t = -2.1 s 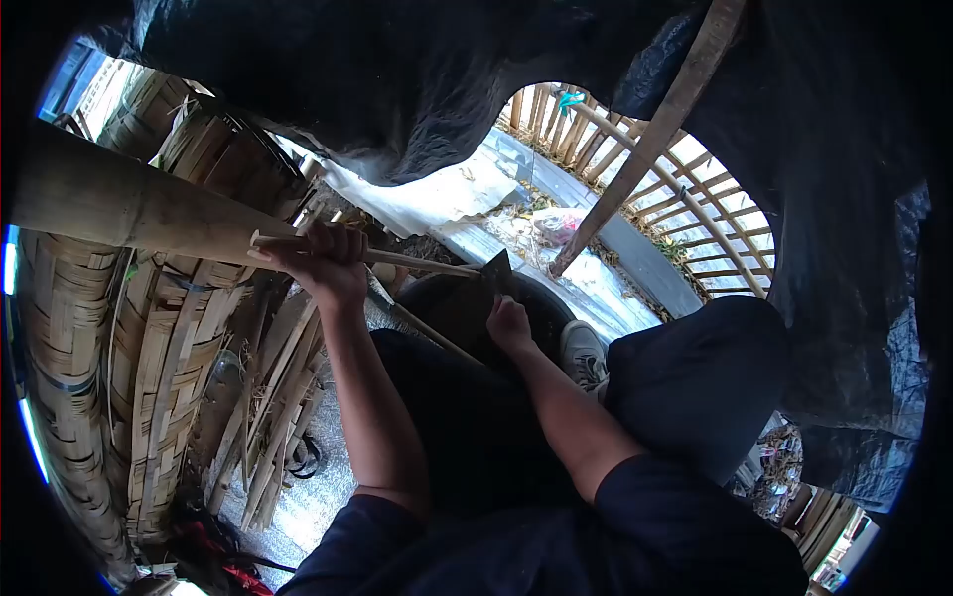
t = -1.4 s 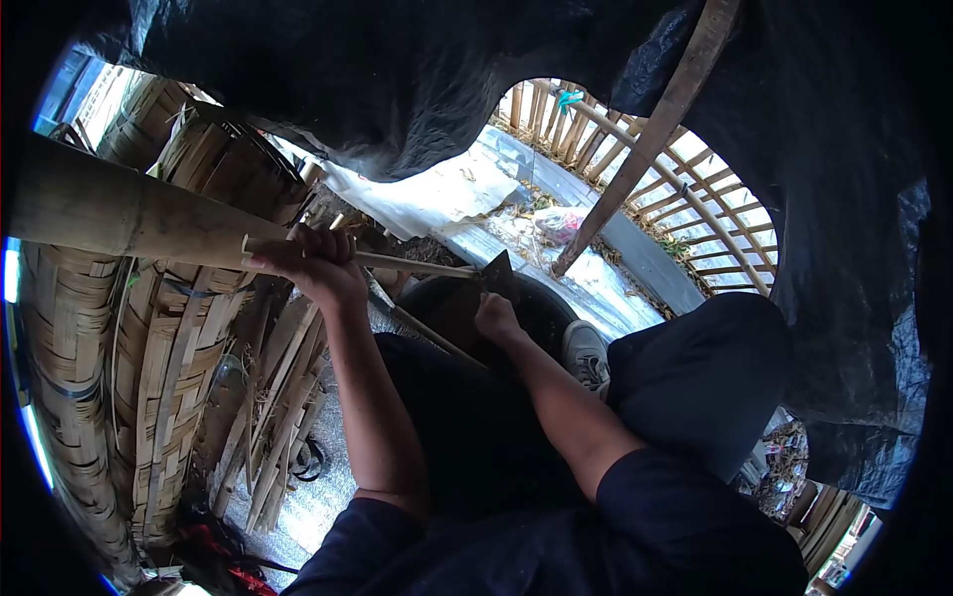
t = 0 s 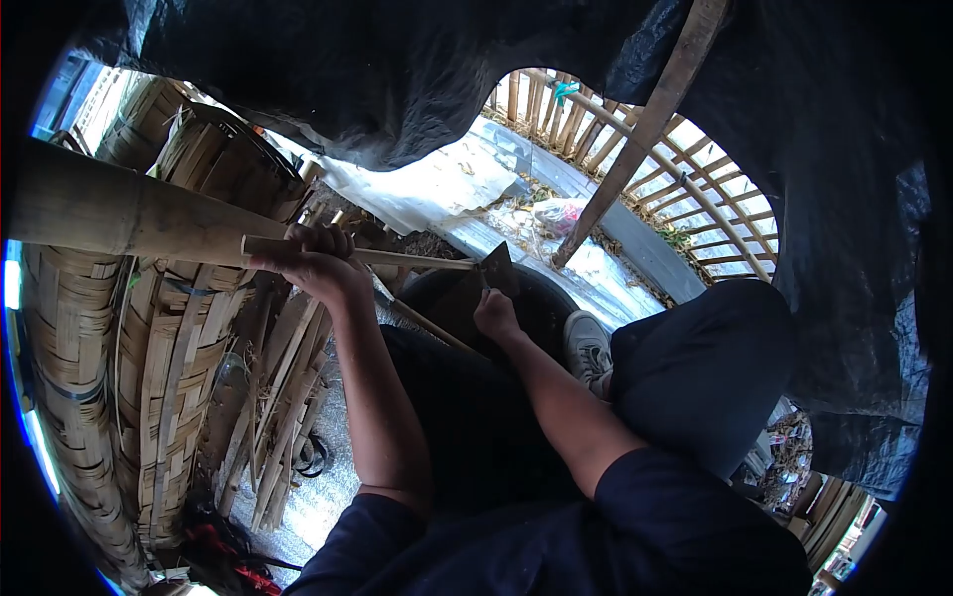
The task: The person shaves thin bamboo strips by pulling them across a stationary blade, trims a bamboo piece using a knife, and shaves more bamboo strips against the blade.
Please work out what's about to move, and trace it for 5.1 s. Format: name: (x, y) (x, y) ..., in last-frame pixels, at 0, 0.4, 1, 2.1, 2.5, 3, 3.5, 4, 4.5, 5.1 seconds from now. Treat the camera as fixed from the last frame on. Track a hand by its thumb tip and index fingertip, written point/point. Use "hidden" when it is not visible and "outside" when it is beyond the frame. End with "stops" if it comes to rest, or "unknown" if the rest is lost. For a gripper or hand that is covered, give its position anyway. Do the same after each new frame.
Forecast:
small knife: (484, 280) (472, 262) (459, 269) (467, 265) (492, 268) (478, 262) (491, 268) stops
left hand: (245, 261)/(308, 254) (258, 269)/(320, 255) (231, 266)/(288, 275) (246, 263)/(291, 276) (248, 251)/(297, 261) (251, 246)/(301, 258) (249, 245)/(298, 257) (255, 251)/(306, 264) (256, 249)/(306, 264) (245, 247)/(307, 251)
right hand: (487, 288)/(490, 298) (479, 270)/(480, 276) (467, 278)/(475, 286) (470, 274)/(476, 285) (492, 271)/(495, 289) (482, 269)/(486, 287) (491, 276)/(494, 292) (482, 264)/(486, 281) (484, 273)/(492, 285) (484, 267)/(484, 287)

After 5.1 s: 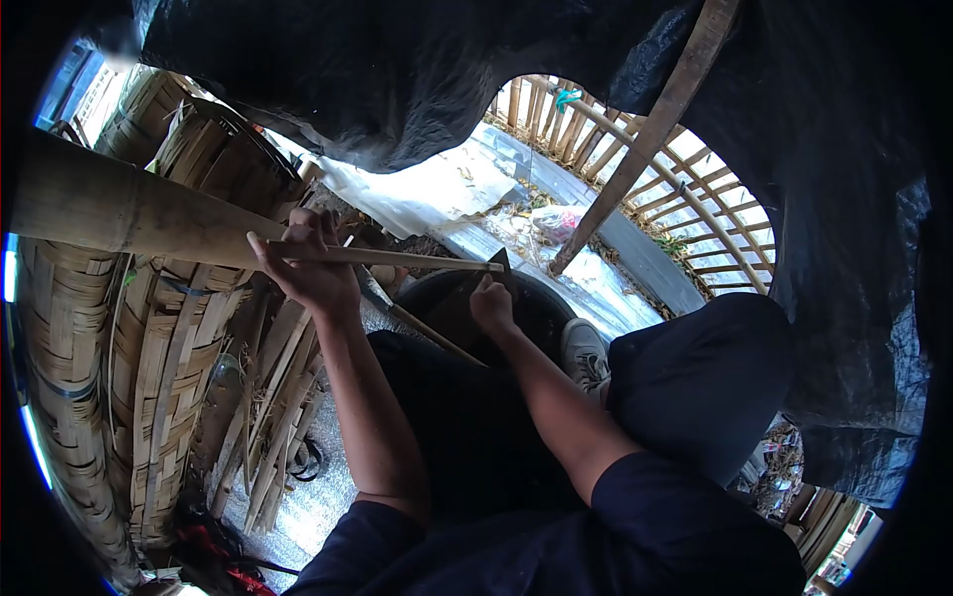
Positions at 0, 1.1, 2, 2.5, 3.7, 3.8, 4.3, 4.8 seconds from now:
small knife: (487, 273) (460, 260) (517, 301) (479, 247) (462, 248) (444, 252) (410, 260) (475, 265)
left hand: (246, 249)/(309, 254) (250, 253)/(298, 259) (251, 249)/(301, 255) (254, 241)/(309, 235) (250, 263)/(310, 267) (255, 260)/(313, 263) (245, 284)/(299, 281) (250, 267)/(307, 268)
right hand: (484, 273)/(483, 294) (472, 264)/(471, 284) (516, 308)/(516, 320) (481, 255)/(486, 262) (463, 269)/(469, 278) (443, 268)/(449, 278) (412, 281)/(420, 283) (467, 282)/(472, 281)

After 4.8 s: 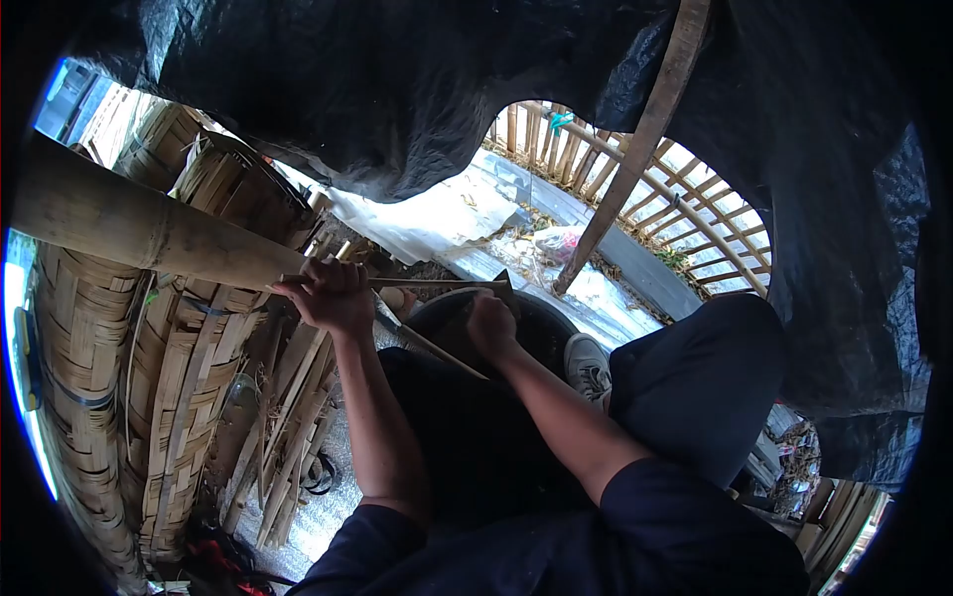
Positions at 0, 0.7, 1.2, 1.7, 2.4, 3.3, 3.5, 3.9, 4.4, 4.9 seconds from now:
small knife: (476, 285) (408, 274) (398, 280) (416, 277) (423, 279) (449, 276) (418, 275) (421, 274) (406, 261) (435, 271)
right hand: (469, 301)/(475, 300) (404, 290)/(417, 293) (409, 308)/(412, 304) (427, 299)/(432, 297) (436, 302)/(438, 299) (452, 296)/(459, 296) (428, 296)/(436, 299) (423, 295)/(432, 299) (425, 297)/(427, 296) (437, 289)/(444, 294)

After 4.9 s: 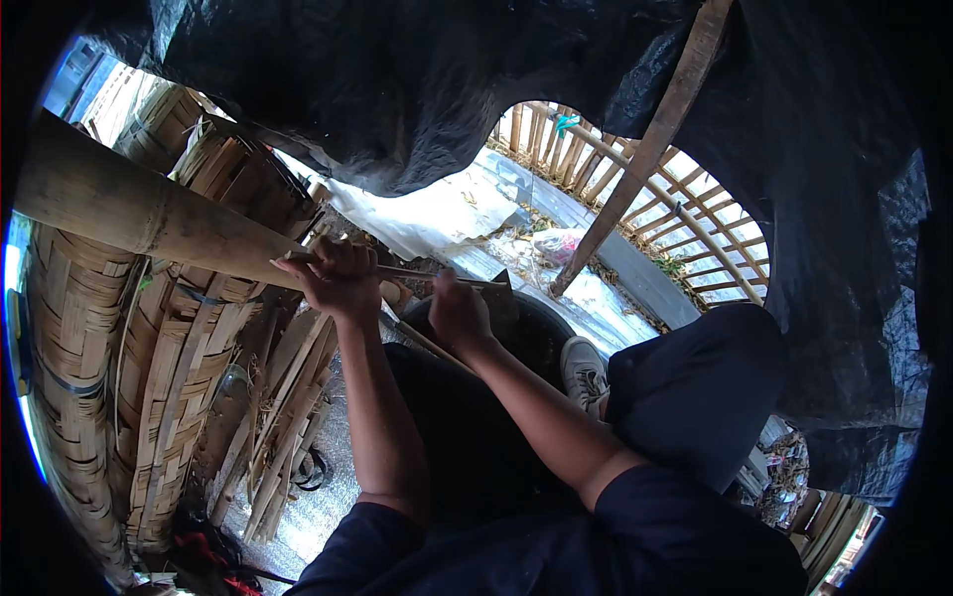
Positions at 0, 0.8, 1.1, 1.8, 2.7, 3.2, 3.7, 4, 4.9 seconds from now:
small knife: (438, 268) (420, 268) (463, 279) (479, 286) (501, 295) (440, 273) (416, 275) (425, 272) (446, 272)
right hand: (439, 287)/(446, 291) (430, 300)/(437, 293) (467, 300)/(471, 296) (481, 302)/(485, 299) (492, 306)/(494, 310) (439, 287)/(447, 289) (425, 298)/(428, 295) (431, 300)/(435, 296) (451, 300)/(458, 304)

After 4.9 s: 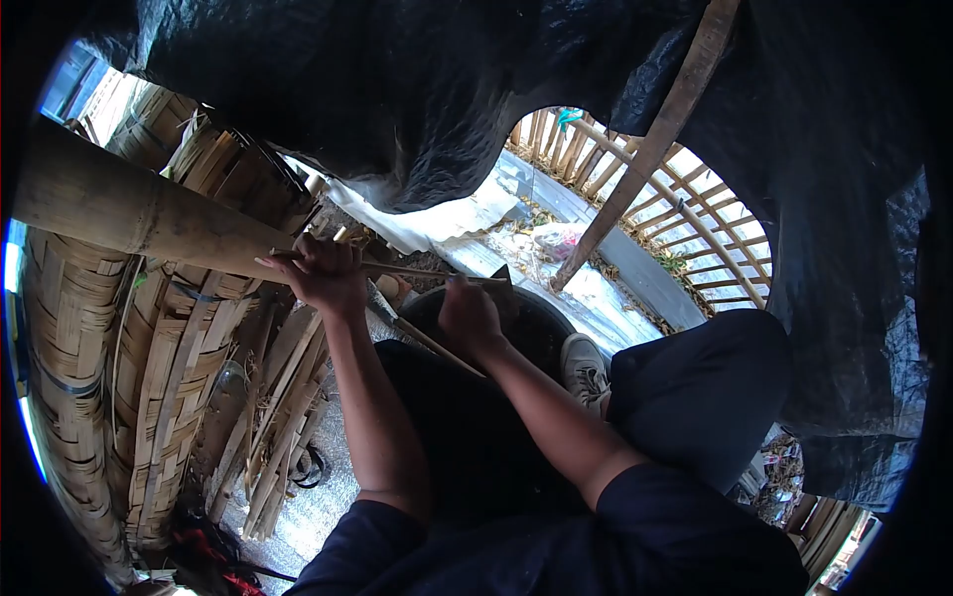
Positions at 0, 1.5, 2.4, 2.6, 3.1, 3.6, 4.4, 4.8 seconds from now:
small knife: (445, 268) (447, 268) (440, 266) (430, 265) (417, 265) (455, 275) (442, 268) (425, 257)
right hand: (451, 297)/(458, 300) (452, 281)/(458, 283) (447, 294)/(453, 287) (434, 291)/(440, 284) (429, 295)/(433, 290) (461, 293)/(467, 290) (443, 291)/(448, 292) (441, 285)/(447, 291)

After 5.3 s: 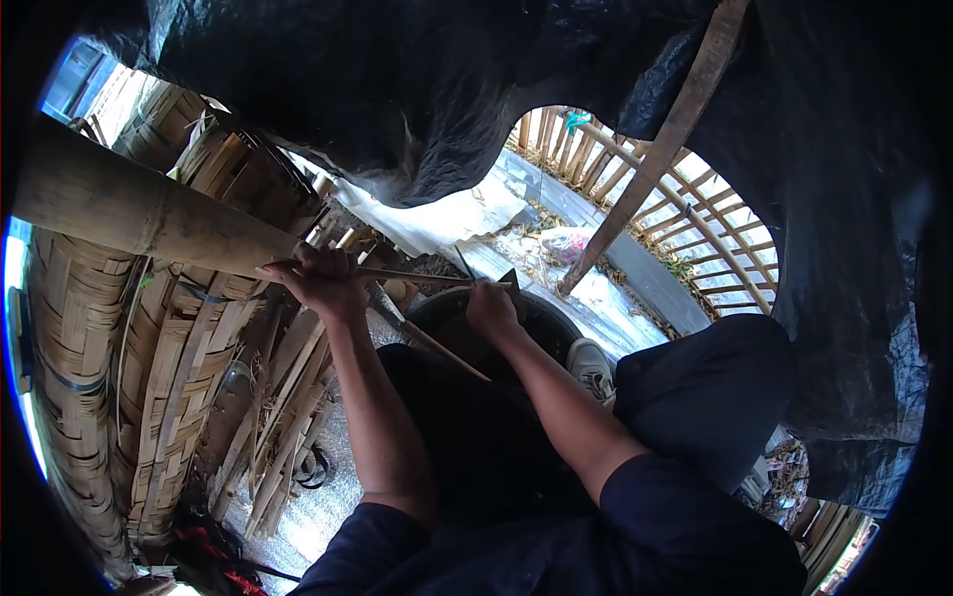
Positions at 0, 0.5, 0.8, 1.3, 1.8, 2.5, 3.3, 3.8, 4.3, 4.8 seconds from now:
small knife: (466, 265) (457, 272) (476, 266) (455, 278) (450, 279) (482, 292) (461, 270) (478, 277) (492, 282) (478, 282)
right hand: (472, 286)/(477, 291) (461, 293)/(464, 292) (480, 292)/(482, 292) (458, 297)/(461, 296) (456, 300)/(460, 301) (477, 308)/(484, 309) (468, 290)/(472, 293) (480, 296)/(483, 299) stops

